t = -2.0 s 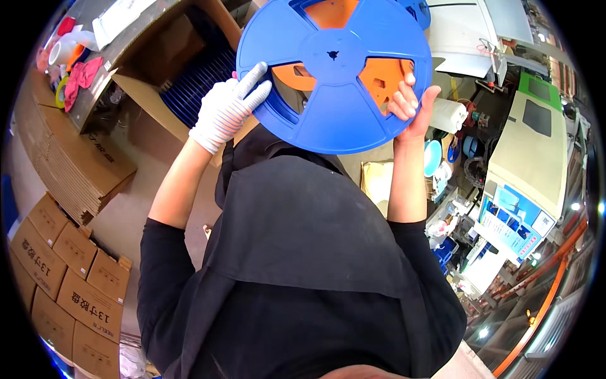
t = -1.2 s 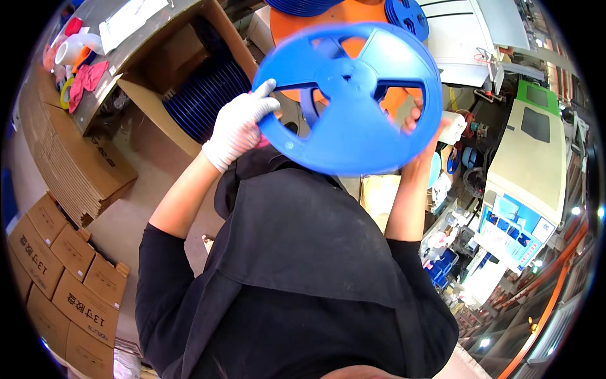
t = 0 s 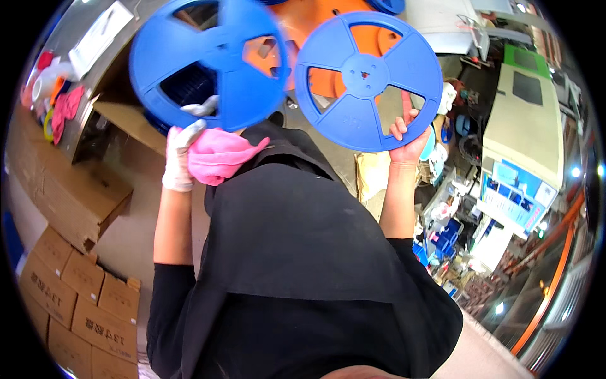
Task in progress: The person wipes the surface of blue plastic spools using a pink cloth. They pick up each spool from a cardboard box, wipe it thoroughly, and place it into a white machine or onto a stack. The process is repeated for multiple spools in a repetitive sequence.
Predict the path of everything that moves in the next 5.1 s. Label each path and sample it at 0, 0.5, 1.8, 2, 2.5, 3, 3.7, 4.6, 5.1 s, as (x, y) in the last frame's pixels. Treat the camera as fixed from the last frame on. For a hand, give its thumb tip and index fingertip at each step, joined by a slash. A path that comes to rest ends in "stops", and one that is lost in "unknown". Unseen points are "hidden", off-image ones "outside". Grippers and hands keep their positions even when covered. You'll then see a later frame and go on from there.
pink cloth: (220, 154) (202, 141) (255, 145) (234, 155) (222, 159) (180, 180) (196, 129) (196, 119) (199, 118)
blue plastic spool: (214, 55) (157, 72) (284, 47) (277, 45) (262, 49) (217, 100) (197, 76) (190, 40) (183, 43)
blue plastic spool: (366, 79) (362, 73) (276, 54) (278, 55) (258, 56) (204, 99) (204, 66) (196, 31) (188, 35)
left hand: (203, 121)/(203, 106) (181, 119)/(174, 109) (232, 94)/(235, 81) (214, 109)/(217, 94) (205, 117)/(208, 101) (166, 139)/(177, 124) (167, 109)/(178, 104) (212, 91)/(204, 76) (214, 90)/(205, 76)
right hand: (423, 118)/(412, 112) (434, 123)/(421, 120) (410, 20)/(378, 8) (411, 66)/(396, 58) (395, 73)/(382, 65) (279, 158)/(264, 105) (234, 56)/(232, 77) (216, 37)/(218, 40) (206, 40)/(208, 47)

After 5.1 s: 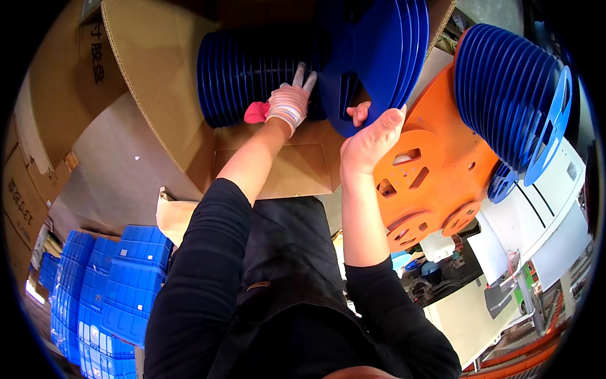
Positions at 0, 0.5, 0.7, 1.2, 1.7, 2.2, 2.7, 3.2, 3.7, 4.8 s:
pink cloth: (257, 113) (260, 115) (264, 115) (265, 115) (268, 133) (257, 189) (252, 190) (257, 188) (245, 167) (165, 187)
blue plastic spool: (365, 47) (375, 55) (367, 53) (358, 37) (315, 77) hidden hidden hidden hidden hidden
blue plastic spool: (386, 50) (393, 56) (388, 53) (377, 36) (327, 78) hidden hidden hidden hidden hidden
blue plastic spool: (550, 125) (550, 125) (550, 125) (550, 125) (550, 125) (550, 125) (539, 110) (516, 91) (536, 190) (487, 282)
left hand: (305, 102)/(312, 73) (306, 108)/(320, 84) (309, 108)/(325, 86) (310, 108)/(325, 87) (302, 143)/(312, 125) (258, 215)/(253, 189) (251, 196)/(249, 187) (261, 200)/(256, 190) (245, 178)/(241, 163) (133, 192)/(132, 157)
right hand: (404, 115)/(379, 96) (424, 155)/(393, 117) (424, 148)/(395, 112) (411, 105)/(384, 83) (348, 99)/(369, 83) (326, 186)/(330, 167) (489, 111)/(500, 98) (462, 89)/(465, 79) (508, 189)/(511, 182) outside

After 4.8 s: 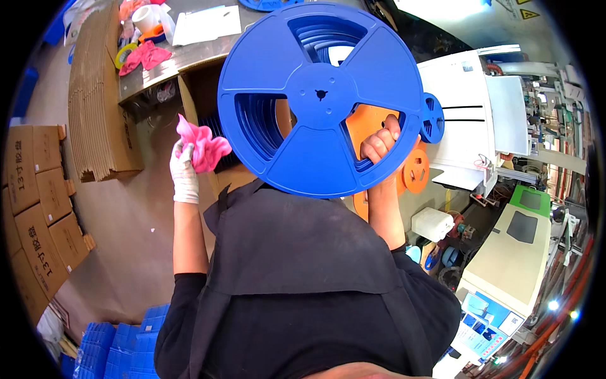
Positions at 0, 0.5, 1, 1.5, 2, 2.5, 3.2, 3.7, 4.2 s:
pink cloth: (204, 146) (207, 116) (262, 114) (234, 187) (233, 189) (235, 189) (236, 173) (272, 170) (296, 97)
blue plastic spool: (321, 97) (325, 107) (329, 113) (270, 101) (274, 103) (303, 120) (281, 102) (351, 128) (351, 128)
blue plastic spool: hidden hidden hidden (361, 134) (343, 135) (358, 149) (376, 167) (407, 171) (373, 141)
left hand: (191, 144)/(189, 136) (217, 133)/(205, 111) (253, 157)/(267, 139) (227, 165)/(237, 154) (226, 167)/(237, 157) (237, 165)/(245, 161) (240, 144)/(247, 141) (283, 152)/(277, 137) (291, 145)/(314, 138)
right hand: (423, 136)/(399, 138) (422, 143)/(398, 141) (425, 114)/(392, 104) (398, 125)/(381, 126) (390, 127)/(372, 129) (413, 142)/(377, 113) (424, 174)/(407, 168) (454, 228)/(443, 213) (441, 186)/(427, 175)

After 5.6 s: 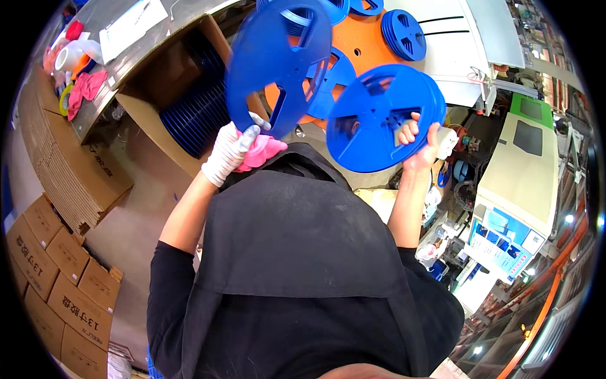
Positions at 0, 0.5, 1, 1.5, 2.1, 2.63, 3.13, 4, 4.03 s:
pink cloth: (262, 151) (244, 155) (234, 169) (200, 147) (221, 105) (222, 144) (224, 151) (231, 173) (230, 173)
blue plastic spool: (279, 66) (301, 74) (284, 83) (177, 109) (193, 72) hidden hidden hidden hidden
blue plastic spool: (383, 117) (392, 127) (374, 114) (359, 120) (362, 129) (361, 93) (333, 89) (276, 79) (275, 79)
left hand: (258, 126)/(260, 120) (241, 124)/(246, 119) (230, 137)/(235, 132) (185, 128)/(184, 126) (208, 88)/(207, 89) (214, 126)/(197, 113) (252, 133)/(275, 118) (224, 141)/(230, 132) (222, 143)/(229, 134)
right hand: (441, 124)/(417, 114) (448, 153)/(429, 135) (440, 131)/(417, 116) (424, 128)/(399, 117) (424, 140)/(402, 129) (442, 134)/(425, 122) (436, 123)/(411, 110) (408, 112)/(381, 106) (408, 112)/(381, 107)

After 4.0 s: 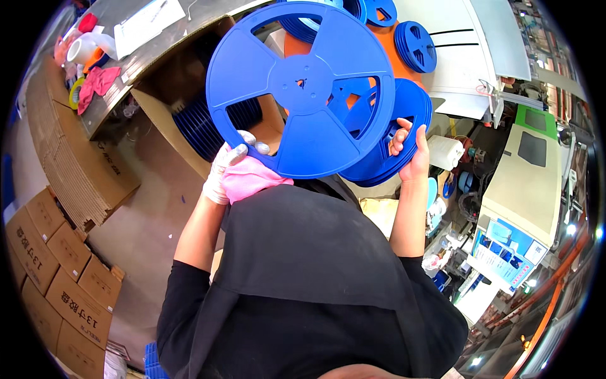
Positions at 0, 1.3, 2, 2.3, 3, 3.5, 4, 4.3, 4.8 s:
pink cloth: (252, 177) (240, 110) (240, 154) (237, 101) hidden hidden (288, 121) (275, 128) (308, 118)
blue plastic spool: (301, 86) (207, 75) hidden hidden hidden hidden hidden hidden hidden
blue plastic spool: (386, 132) (366, 137) (356, 99) (350, 99) (342, 121) (338, 76) (322, 82) stops
blue plastic spool: hidden hidden hidden hidden (368, 127) (457, 139) (426, 113) (396, 93) (361, 90)
left hand: (246, 147)/(251, 138) (222, 93)/(218, 90) (235, 138)/(221, 123) (253, 129)/(261, 106) (273, 146)/(284, 135) (305, 103)/(310, 95) (288, 120)/(290, 100) (269, 121)/(271, 96) (292, 132)/(309, 113)
right hand: (424, 124)/(398, 118) (405, 145)/(388, 144) (430, 131)/(411, 125) (427, 135)/(409, 130) (430, 132)/(408, 120) (478, 199)/(473, 182) (466, 168)/(457, 162) (451, 140)/(437, 134) (435, 121)/(413, 110)

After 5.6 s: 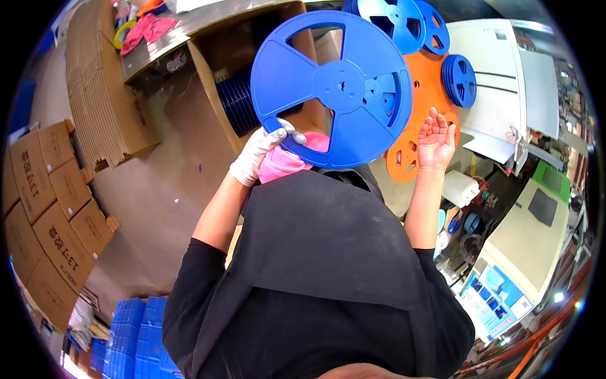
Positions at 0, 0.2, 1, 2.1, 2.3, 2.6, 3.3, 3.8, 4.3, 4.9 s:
pink cloth: (286, 160) (275, 165) (285, 151) (279, 113) (283, 108) (284, 100) (284, 103) (276, 173) (277, 177) (278, 163)
blue plastic spool: (335, 88) (276, 83) (238, 108) (244, 64) (249, 58) (254, 52) (268, 49) hidden hidden hidden
stack of blue plastic spools: (388, 21) (388, 21) (388, 21) (388, 21) (388, 21) (388, 21) (388, 21) (388, 21) (387, 24) (410, 4)
left hand: (288, 130)/(293, 128) (262, 128)/(265, 126) (268, 150)/(268, 147) (263, 103)/(263, 100) (267, 96)/(266, 95) (269, 85)/(268, 85) (279, 93)/(262, 86) (282, 169)/(270, 163) (284, 178)/(270, 172) (279, 161)/(267, 157)
right hand: (454, 126)/(441, 116) (424, 98)/(410, 95) (269, 53)/(277, 49) (289, 41)/(294, 43) (291, 41)/(295, 43) (290, 41)/(294, 44) (286, 64)/(289, 56) (370, 53)/(380, 40) (349, 50)/(355, 40) (394, 22)/(391, 21)

